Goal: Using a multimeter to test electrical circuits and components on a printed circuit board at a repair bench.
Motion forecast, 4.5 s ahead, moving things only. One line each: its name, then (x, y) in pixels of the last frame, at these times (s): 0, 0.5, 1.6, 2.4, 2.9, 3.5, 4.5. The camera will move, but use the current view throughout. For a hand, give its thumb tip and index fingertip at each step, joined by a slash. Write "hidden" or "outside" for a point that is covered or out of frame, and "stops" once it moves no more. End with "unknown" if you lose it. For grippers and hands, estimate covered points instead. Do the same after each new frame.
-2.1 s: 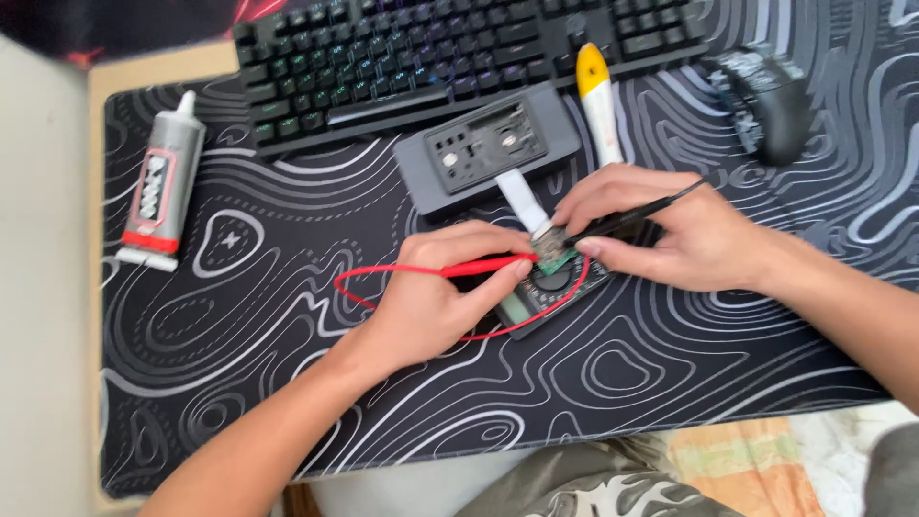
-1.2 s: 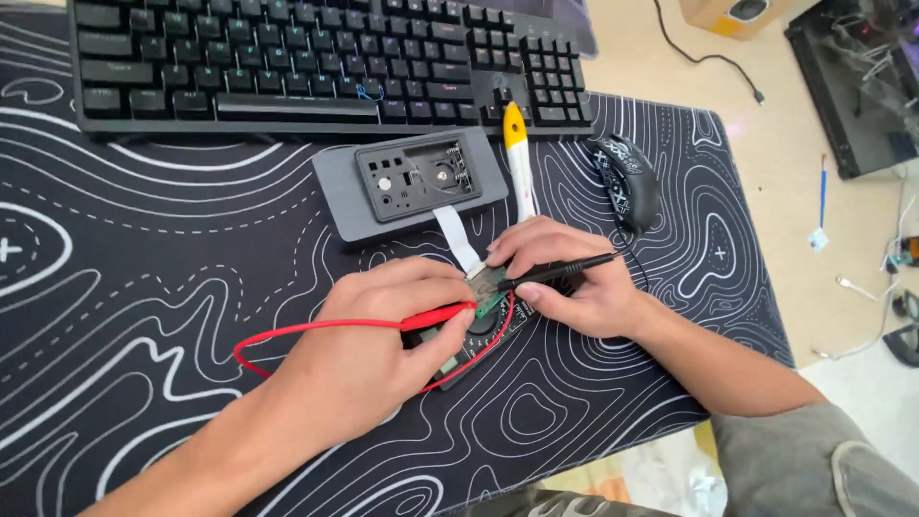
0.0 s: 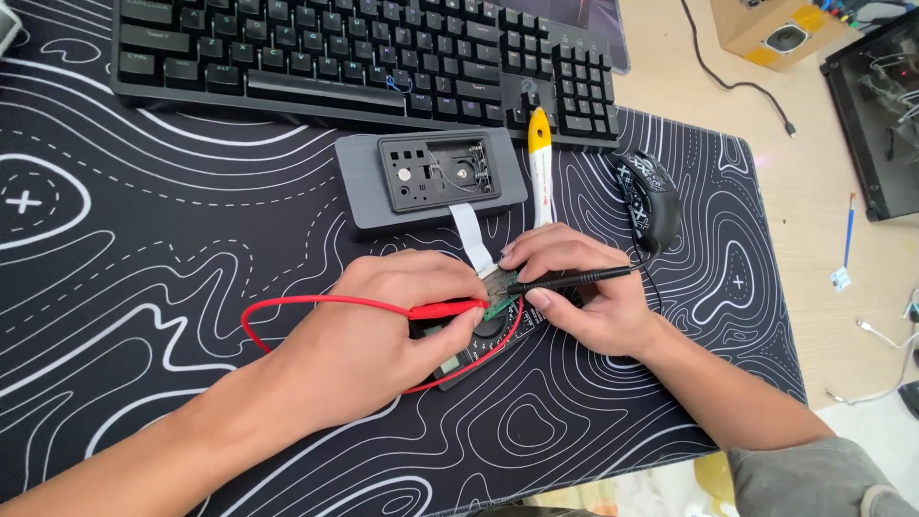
left hand: (478, 313)/(484, 312) (479, 312)/(483, 311) (482, 312)/(487, 305) (485, 307)/(488, 298) (484, 310)/(491, 299) stops

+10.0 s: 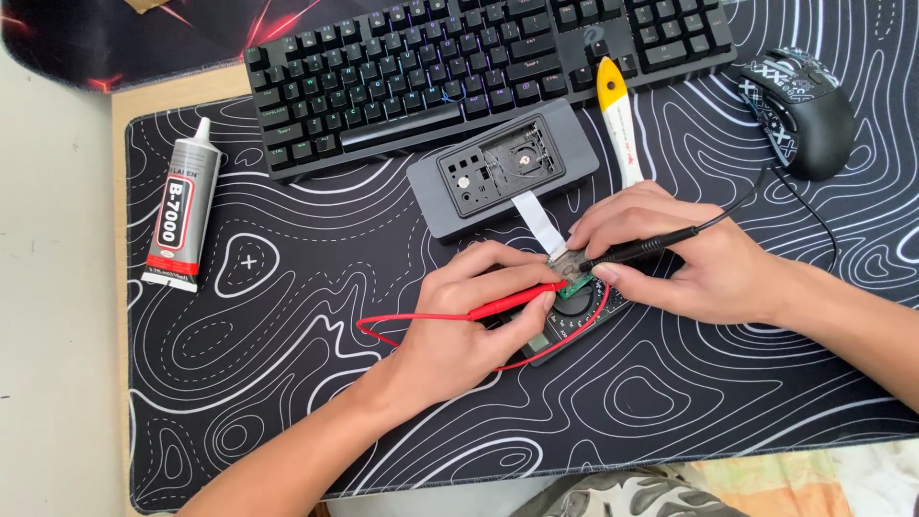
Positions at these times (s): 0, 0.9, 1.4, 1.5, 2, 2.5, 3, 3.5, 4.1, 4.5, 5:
black multimeter probe: (642, 247) (641, 248) (641, 248) (641, 247) (642, 246) (642, 247) (638, 226) (640, 246) (652, 236) (652, 237) (651, 253)
left hand: (548, 292)/(557, 278) (548, 294)/(560, 277) (549, 294)/(562, 277) (549, 294)/(562, 277) (550, 294)/(562, 277) (552, 294)/(564, 278) (550, 293)/(561, 276) (545, 293)/(555, 279) (542, 298)/(560, 283) (558, 312)/(569, 290) (554, 305)/(571, 287)
right hand: (599, 277)/(586, 256) (598, 278)/(585, 257) (598, 278)/(585, 257) (597, 278)/(585, 257) (599, 277)/(586, 256) (597, 278)/(587, 257) (594, 259)/(586, 249) (595, 277)/(586, 257) (604, 256)/(594, 243) (600, 260)/(591, 246) (603, 266)/(598, 255)

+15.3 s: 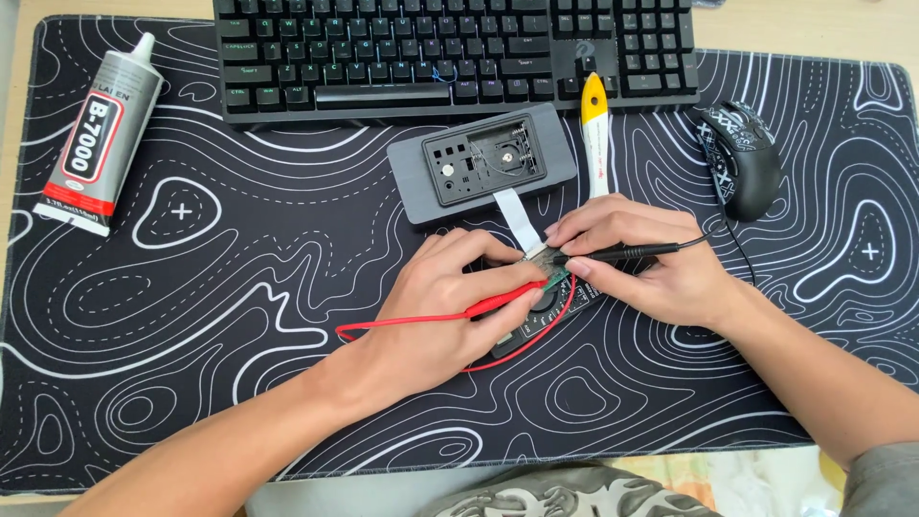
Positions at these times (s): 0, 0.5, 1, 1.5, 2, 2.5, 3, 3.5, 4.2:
red multimeter probe: (503, 300) (499, 300) (500, 300) (495, 306) (494, 300) (486, 296) (481, 293) (472, 284) (483, 284)
black multimeter probe: (626, 253) (624, 251) (625, 253) (623, 271) (614, 268) (623, 258) (621, 246) stops
left hand: (528, 299)/(543, 278) (528, 297)/(541, 278) (527, 300)/(542, 279) (532, 299)/(547, 281) (530, 290)/(540, 273) (523, 289)/(533, 276) (512, 295)/(523, 281) (509, 285)/(519, 276) (511, 281)/(522, 272)
right hand: (564, 263)/(563, 257) (564, 260)/(561, 255) (564, 264)/(563, 257) (574, 281)/(576, 264) (580, 276)/(575, 267) (571, 269)/(566, 254) (566, 255)/(562, 245) (562, 265)/(562, 256) (567, 256)/(567, 249)

